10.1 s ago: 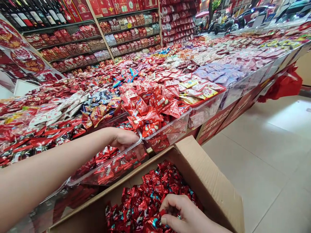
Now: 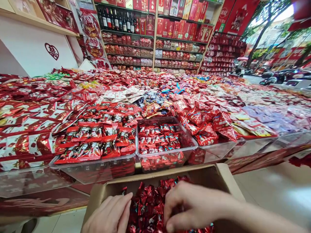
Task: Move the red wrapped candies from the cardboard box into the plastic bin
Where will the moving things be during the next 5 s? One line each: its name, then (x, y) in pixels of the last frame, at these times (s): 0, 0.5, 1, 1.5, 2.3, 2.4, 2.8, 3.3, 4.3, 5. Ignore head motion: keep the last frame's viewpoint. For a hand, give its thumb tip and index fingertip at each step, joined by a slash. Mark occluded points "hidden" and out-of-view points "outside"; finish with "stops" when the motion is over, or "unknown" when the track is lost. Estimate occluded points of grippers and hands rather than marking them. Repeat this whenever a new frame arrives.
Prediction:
red wrapped candy with teal patch: hidden hidden (171, 205) (163, 203) (164, 212) (164, 212) hidden hidden hidden hidden
red wrapped candy with teal patch: hidden hidden hidden hidden hidden hidden (145, 219) (152, 215) (167, 207) (169, 210)
left hand: (129, 207)/(133, 194) (130, 209)/(134, 198) (163, 206)/(162, 192) (157, 200)/(159, 197) (162, 211)/(158, 195) (162, 211)/(159, 196) (148, 209)/(143, 194) unknown
right hand: (169, 230)/(163, 230) outside/(160, 231) (173, 197)/(170, 203) (168, 210)/(168, 205) (176, 221)/(167, 208) (178, 219)/(169, 214) (165, 133)/(166, 133) (159, 129)/(159, 131) (169, 195)/(178, 211) (174, 199)/(171, 204)

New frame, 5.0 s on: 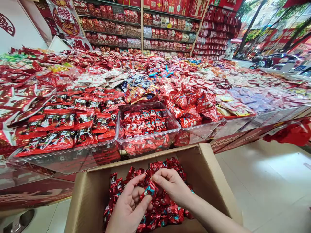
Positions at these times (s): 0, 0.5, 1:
red wrapped candy with teal patch: (149, 190) (152, 188) (166, 131)
left hand: (152, 192)/(146, 176) (151, 195)/(145, 177) (145, 192)/(145, 181)
right hand: (153, 180)/(153, 185) (154, 177)/(153, 187) (170, 132)/(163, 130)

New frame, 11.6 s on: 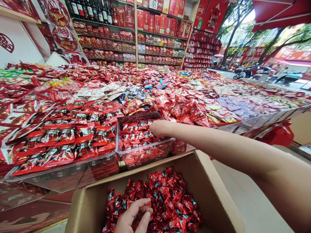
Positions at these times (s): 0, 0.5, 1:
right hand: (158, 137)/(155, 135) (157, 137)/(157, 139) (164, 137)/(161, 139)

